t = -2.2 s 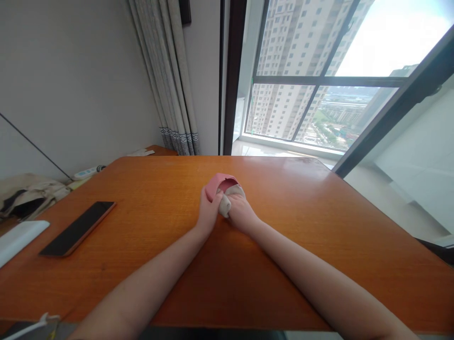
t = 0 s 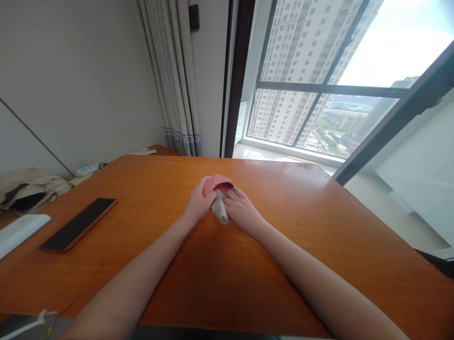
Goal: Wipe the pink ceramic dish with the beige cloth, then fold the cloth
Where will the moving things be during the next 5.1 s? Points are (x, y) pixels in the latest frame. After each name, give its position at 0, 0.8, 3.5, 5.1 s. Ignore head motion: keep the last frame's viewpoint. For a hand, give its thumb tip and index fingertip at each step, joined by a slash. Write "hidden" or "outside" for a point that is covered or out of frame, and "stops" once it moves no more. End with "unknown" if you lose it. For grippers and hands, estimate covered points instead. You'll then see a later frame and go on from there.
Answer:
left hand: (215, 191)/(214, 179) (221, 190)/(216, 183) (211, 183)/(217, 185) (208, 181)/(221, 183)
right hand: (223, 207)/(222, 210) (224, 207)/(222, 207) (225, 205)/(217, 200) (227, 204)/(220, 199)

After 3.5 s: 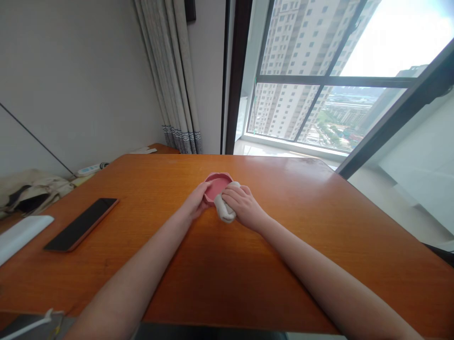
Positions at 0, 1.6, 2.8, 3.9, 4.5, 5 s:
pink ceramic dish: (217, 187) (223, 182) (217, 187) hidden (221, 188) (230, 195)
beige cloth: (226, 206) (230, 203) (224, 207) (222, 204) (241, 191) (247, 185)
right hand: (227, 203)/(220, 198) (229, 201)/(222, 197) (225, 204)/(218, 200) (222, 205)/(214, 200) (234, 192)/(229, 185) (243, 183)/(236, 181)

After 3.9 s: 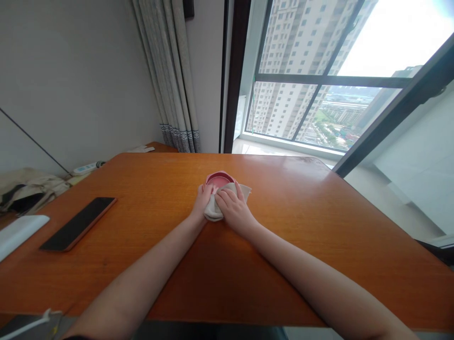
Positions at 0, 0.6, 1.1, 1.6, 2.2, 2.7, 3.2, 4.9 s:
pink ceramic dish: hidden (220, 187) (229, 193) (229, 193) (225, 193) (222, 191) (222, 190) (228, 188)
beige cloth: (221, 202) (240, 190) (246, 184) (245, 183) (243, 185) (242, 187) (242, 186) (247, 184)
right hand: (221, 204)/(213, 199) (233, 190)/(228, 183) (242, 182)/(235, 179) (241, 181)/(235, 178) (238, 183)/(231, 183) (234, 185)/(228, 183) (234, 185)/(231, 182) (237, 188)/(235, 181)

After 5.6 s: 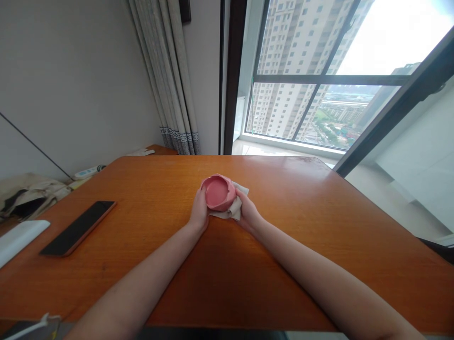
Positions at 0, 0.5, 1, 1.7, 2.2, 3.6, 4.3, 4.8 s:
pink ceramic dish: (218, 193) (219, 190) (223, 191) (228, 194) hidden hidden (301, 189) (301, 189)
beige cloth: (233, 206) (232, 207) (232, 209) (239, 206) (226, 210) (228, 211) (215, 207) (235, 208)
right hand: (235, 188)/(228, 186) (235, 187)/(230, 186) (235, 187)/(230, 187) (239, 186)/(236, 187) (230, 190)/(229, 197) unknown

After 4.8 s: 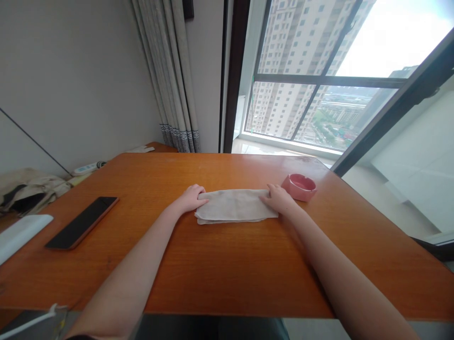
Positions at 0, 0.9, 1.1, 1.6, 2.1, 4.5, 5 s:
beige cloth: (236, 205) (232, 198) (225, 197) (226, 199) (224, 200) (339, 230) (339, 230)
left hand: (208, 199)/(205, 196) (209, 196)/(208, 191) (224, 214)/(223, 210) (221, 215)/(227, 216) (198, 193)/(192, 190) (227, 202)/(228, 193) (225, 209)/(229, 207)
right hand: (260, 197)/(263, 188) (255, 194)/(257, 194) (246, 206)/(245, 201) (248, 214)/(249, 213) (244, 197)/(248, 187) unknown

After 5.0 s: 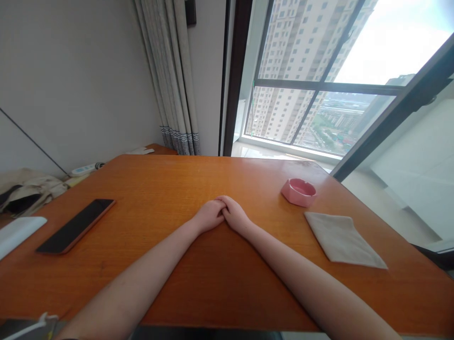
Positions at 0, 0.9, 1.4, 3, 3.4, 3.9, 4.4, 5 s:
pink ceramic dish: (299, 192) (296, 190) (280, 185) (152, 183) stops
beige cloth: (343, 239) (343, 239) (343, 239) (260, 233) (210, 229) (155, 224) (132, 228) (129, 227)
left hand: (223, 214)/(228, 212) (226, 213)/(232, 202) (226, 208)/(231, 198) (167, 187)/(162, 176) (228, 219)/(228, 209) (171, 222)/(171, 202) (170, 215)/(173, 200) (235, 198)/(236, 196)
right hand: (224, 208)/(213, 202) (282, 190)/(288, 178) (270, 192)/(276, 197) (235, 230)/(239, 237) (235, 183)/(229, 182) (239, 191)/(236, 188) (239, 191)/(236, 188) (233, 194)/(228, 192)

